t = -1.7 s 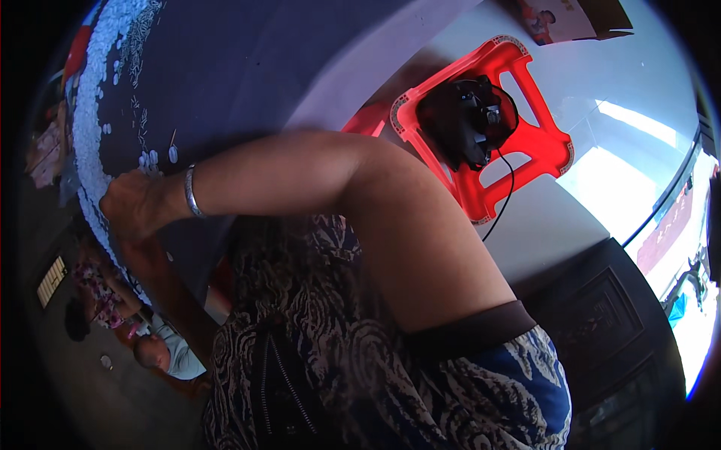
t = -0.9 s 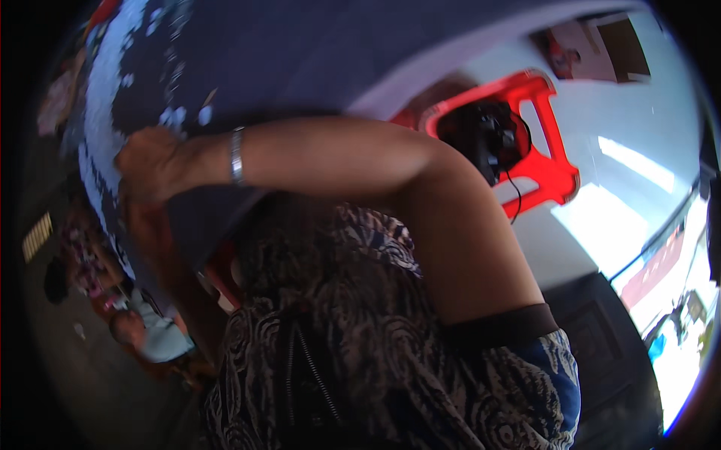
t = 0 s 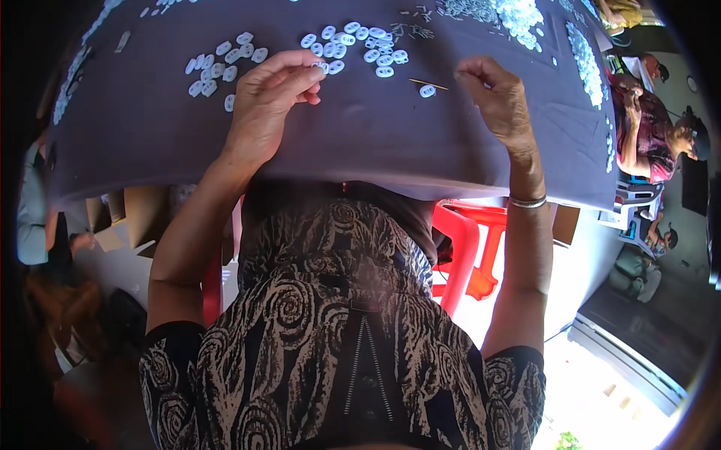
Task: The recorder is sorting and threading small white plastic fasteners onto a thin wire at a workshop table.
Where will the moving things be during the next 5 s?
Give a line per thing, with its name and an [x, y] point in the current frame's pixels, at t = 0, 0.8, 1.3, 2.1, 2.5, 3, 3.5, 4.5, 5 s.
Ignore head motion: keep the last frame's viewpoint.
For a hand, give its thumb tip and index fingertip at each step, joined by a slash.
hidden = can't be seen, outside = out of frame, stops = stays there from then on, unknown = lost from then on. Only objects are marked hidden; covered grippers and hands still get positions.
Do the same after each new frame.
white oval plastic fastener: [321, 69] [341, 68] [355, 70] [358, 74] [355, 75] [354, 75] [317, 68] [353, 77] [355, 80]
left hand: [312, 73]/[316, 62] [337, 73]/[339, 61] [351, 73]/[348, 51] [353, 76]/[347, 48] [351, 76]/[344, 48] [349, 76]/[342, 45] [319, 56]/[307, 33] [348, 81]/[340, 54] [351, 85]/[346, 58]
right hand: [460, 74]/[459, 70] [435, 86]/[437, 82] [363, 57]/[359, 55] [362, 59]/[357, 39] [358, 65]/[354, 44] [372, 55]/[360, 38] [415, 47]/[410, 43] [371, 55]/[367, 49] [370, 58]/[361, 52]

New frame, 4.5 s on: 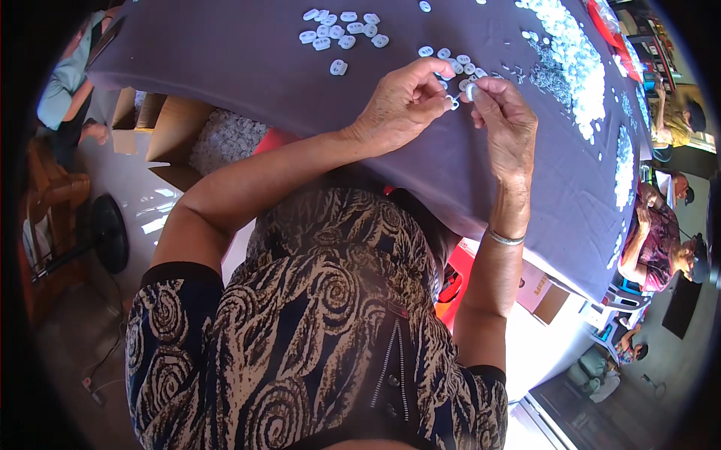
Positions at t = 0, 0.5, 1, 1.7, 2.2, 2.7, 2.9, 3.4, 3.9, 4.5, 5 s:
white oval plastic fastener: [471, 91] [465, 95] [463, 97] [454, 99] [459, 96] [458, 98] [457, 99] [452, 107] hidden hidden hidden
left hand: [448, 103]/[452, 78] [449, 108]/[454, 83] [449, 108]/[456, 81] [448, 108]/[453, 79] [449, 101]/[455, 79] [452, 95]/[456, 77] [451, 98]/[456, 78] [448, 97]/[463, 81] [457, 93]/[466, 107] [429, 76]/[435, 102] [450, 91]/[456, 81]
right hand: [476, 92]/[473, 85] [474, 94]/[468, 85] [470, 95]/[467, 86] [458, 102]/[458, 95] [451, 107]/[458, 90] [448, 105]/[458, 86] [440, 109]/[457, 85] [430, 107]/[449, 103] [411, 116]/[419, 101] [397, 115]/[405, 103] [434, 96]/[435, 88]

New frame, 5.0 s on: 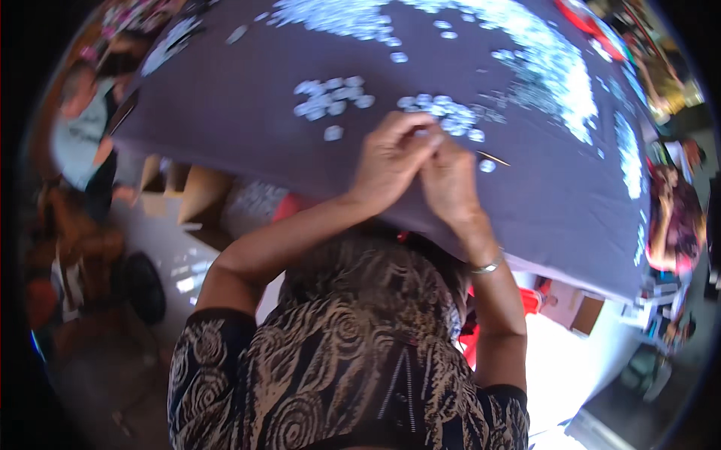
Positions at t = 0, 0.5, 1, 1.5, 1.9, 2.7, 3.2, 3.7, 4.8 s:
white oval plastic fastener: hidden [409, 129] [409, 129] [409, 129] [410, 128] [426, 133] [410, 129] [408, 124] [432, 127]
left hand: [429, 136]/[433, 124] [380, 100]/[377, 94] [380, 111]/[378, 90] [321, 78]/[321, 65] [414, 134]/[414, 123] [426, 128]/[431, 127] [405, 129]/[417, 125] [406, 125]/[418, 118] [430, 127]/[432, 103]
right hand: [417, 143]/[418, 136] [412, 149]/[419, 153] [410, 148]/[417, 151] [481, 115]/[478, 121] [503, 114]/[502, 120] [507, 118]/[507, 121] [486, 123]/[487, 117] [468, 131]/[469, 123] [440, 127]/[434, 127]

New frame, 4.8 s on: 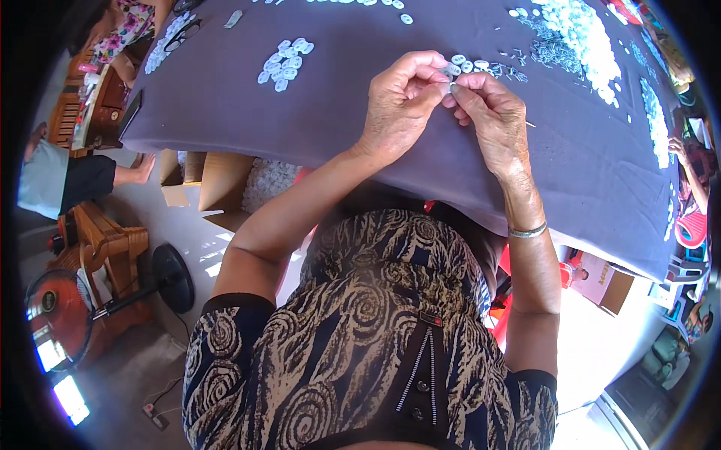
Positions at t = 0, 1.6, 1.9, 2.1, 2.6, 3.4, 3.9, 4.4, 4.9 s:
white oval plastic fastener: [451, 88] [447, 101] [445, 96] [443, 95] [439, 96] [445, 96] [448, 96] [450, 101] [450, 102]
small metal wire clip: [453, 82] [453, 99] [450, 95] [447, 93] [443, 94] hidden hidden hidden hidden
small metal wire clip: hidden hidden hidden hidden hidden hidden [488, 75] [446, 92] [446, 94]
left hand: [448, 88]/[448, 62] [444, 99]/[453, 74] [442, 99]/[448, 71] [440, 100]/[445, 72] [437, 101]/[440, 75] unknown
right hand: [458, 88]/[453, 87] [459, 97]/[459, 99] [457, 95]/[455, 96] [452, 97]/[454, 98] [456, 98]/[456, 97] [498, 76]/[502, 73] [490, 76]/[493, 73] [454, 88]/[449, 86] [453, 92]/[450, 91]

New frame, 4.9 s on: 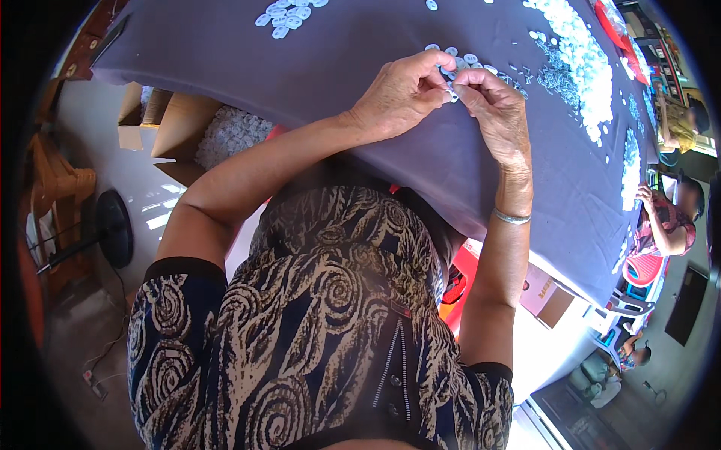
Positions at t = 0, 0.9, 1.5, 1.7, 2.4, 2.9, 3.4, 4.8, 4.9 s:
left hand: [445, 95]/[452, 68] [444, 98]/[454, 74] [445, 96]/[452, 74] [446, 93]/[452, 73] [445, 95]/[454, 71] [447, 96]/[457, 71] [445, 97]/[454, 72] [451, 83]/[455, 71] [452, 80]/[456, 70]
right hand: [460, 87]/[457, 85] [454, 94]/[461, 94] [521, 89]/[518, 86] [499, 96]/[498, 92] [470, 90]/[472, 84] [470, 85]/[466, 78] [467, 88]/[464, 82] [446, 99]/[453, 78] [444, 99]/[453, 77]

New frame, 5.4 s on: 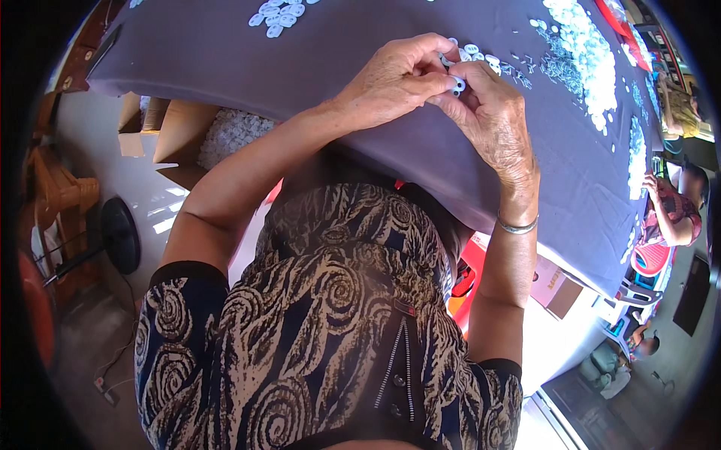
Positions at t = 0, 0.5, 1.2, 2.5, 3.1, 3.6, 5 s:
white oval plastic fastener: [457, 85] [452, 82] hidden hidden [305, 27] stops
white oval plastic fastener: [458, 83] [453, 81] hidden hidden [305, 27] stops
left hand: [452, 82]/[460, 60] [446, 68]/[463, 63] [437, 50]/[451, 82] outside [393, 37]/[401, 26] [484, 75]/[485, 63] [473, 70]/[477, 66]
right hand: [439, 95]/[453, 72] [429, 91]/[450, 82] [411, 94]/[417, 80] [518, 81]/[523, 82] [528, 84]/[530, 83] [522, 82]/[521, 76] [491, 74]/[490, 68]

